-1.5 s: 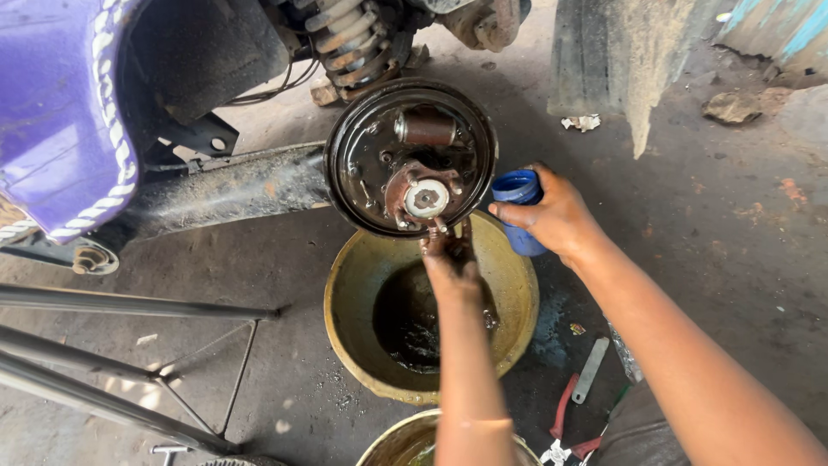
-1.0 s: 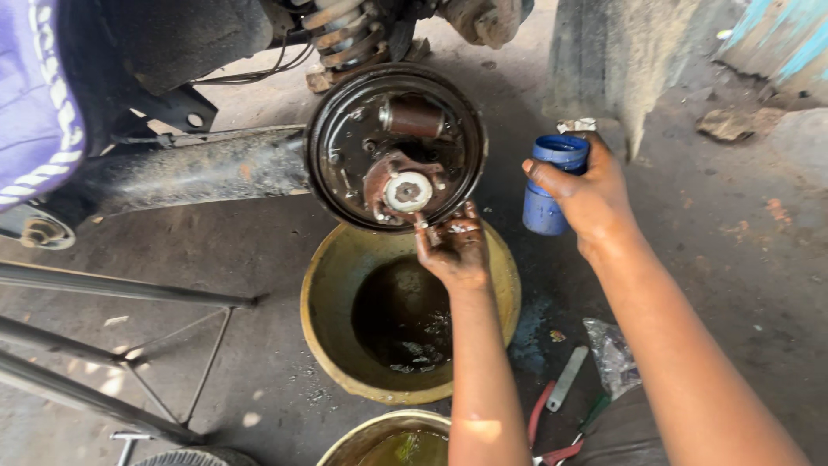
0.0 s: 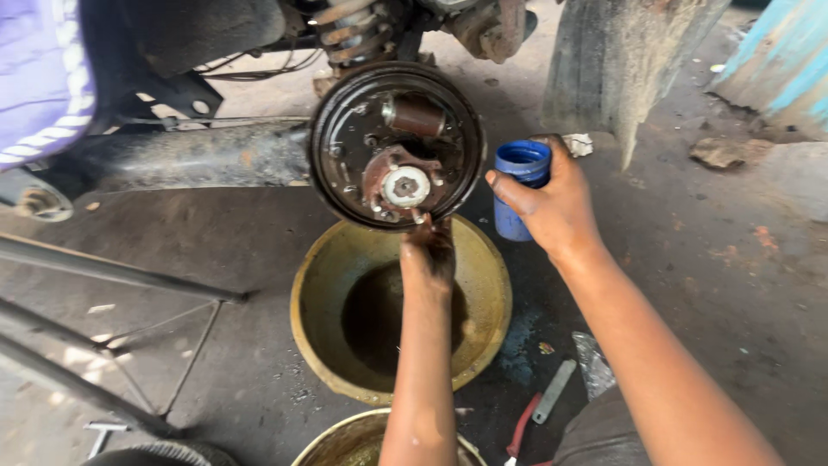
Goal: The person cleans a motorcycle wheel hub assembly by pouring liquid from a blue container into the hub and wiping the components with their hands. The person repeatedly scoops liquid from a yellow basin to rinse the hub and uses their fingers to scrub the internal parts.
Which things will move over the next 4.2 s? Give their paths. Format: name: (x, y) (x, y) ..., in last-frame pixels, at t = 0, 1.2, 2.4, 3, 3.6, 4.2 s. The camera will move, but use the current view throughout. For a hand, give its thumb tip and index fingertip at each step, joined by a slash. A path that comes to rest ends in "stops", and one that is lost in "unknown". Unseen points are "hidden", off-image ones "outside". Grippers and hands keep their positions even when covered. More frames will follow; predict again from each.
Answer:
small blue plastic container: (520, 190) (524, 199) (530, 203) (506, 213) (474, 245) (486, 266)
left hand: (429, 226)/(418, 207) (419, 221)/(411, 204) (422, 216)/(413, 207) (412, 218)/(402, 205) (407, 211)/(408, 208) (385, 216)/(410, 202)
right hand: (492, 178)/(515, 158) (493, 188)/(517, 164) (499, 192)/(522, 168) (475, 209)/(501, 183) (445, 249)/(466, 219) (456, 262)/(482, 242)

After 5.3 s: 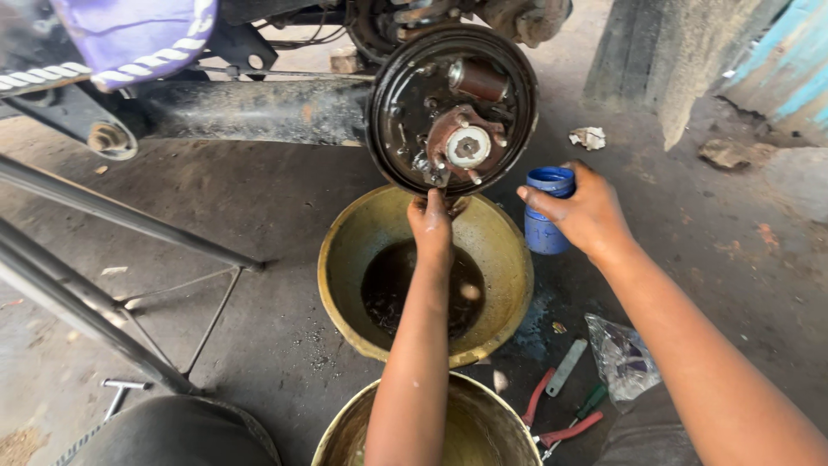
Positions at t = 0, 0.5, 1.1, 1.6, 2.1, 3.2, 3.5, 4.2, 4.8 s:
small blue plastic container: (549, 210) (551, 204) (547, 196) (576, 196) (603, 191) (543, 136) (586, 161) (562, 165) (423, 246)
left hand: (435, 188)/(442, 183) (411, 182)/(434, 180) (452, 185)/(446, 178) (441, 186)/(418, 176) (436, 186)/(420, 184) (495, 122)/(495, 84) (502, 116)/(506, 68) (503, 88)/(505, 62) (448, 271)/(400, 180)
right hand: (523, 193)/(549, 185) (526, 188)/(554, 178) (524, 175)/(549, 166) (549, 180)/(583, 162) (573, 174)/(603, 155) (511, 130)/(540, 104) (567, 144)/(582, 132) (537, 151)/(562, 137) (482, 214)/(486, 175)

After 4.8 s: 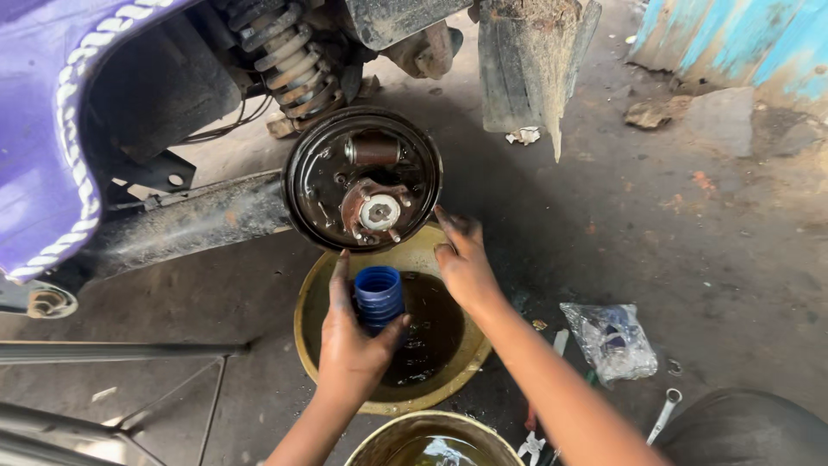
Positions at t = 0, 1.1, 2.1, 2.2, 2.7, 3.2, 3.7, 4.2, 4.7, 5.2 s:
small blue plastic container: (379, 300) (376, 290) (359, 290) (359, 292) (360, 283) (366, 281) (477, 284) (465, 172) (515, 165) (516, 158)
left hand: (408, 317)/(343, 246) (389, 310)/(360, 263) (371, 313)/(342, 260) (372, 314)/(344, 262) (373, 309)/(342, 255) (392, 301)/(359, 262) (445, 283)/(443, 273) (432, 202)/(411, 203) (434, 200)/(432, 186) (415, 232)/(417, 223)
right hand: (436, 246)/(431, 209) (424, 252)/(428, 194) (424, 252)/(444, 195) (428, 255)/(440, 194) (422, 251)/(429, 191) (433, 231)/(438, 204) (471, 311)/(478, 266) (452, 200)/(478, 169) (496, 174)/(512, 164) (496, 165)/(512, 156)

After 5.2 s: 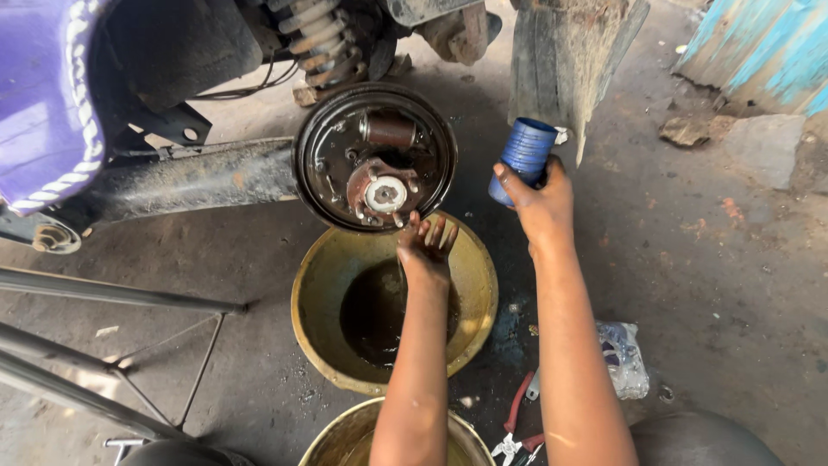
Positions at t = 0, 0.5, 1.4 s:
small blue plastic container: (521, 162) (504, 179) (485, 175)
left hand: (413, 225)/(417, 216) (435, 200)/(441, 199) (428, 199)/(416, 193)
right hand: (498, 168)/(518, 160) (486, 205)/(521, 164) (468, 201)/(503, 162)

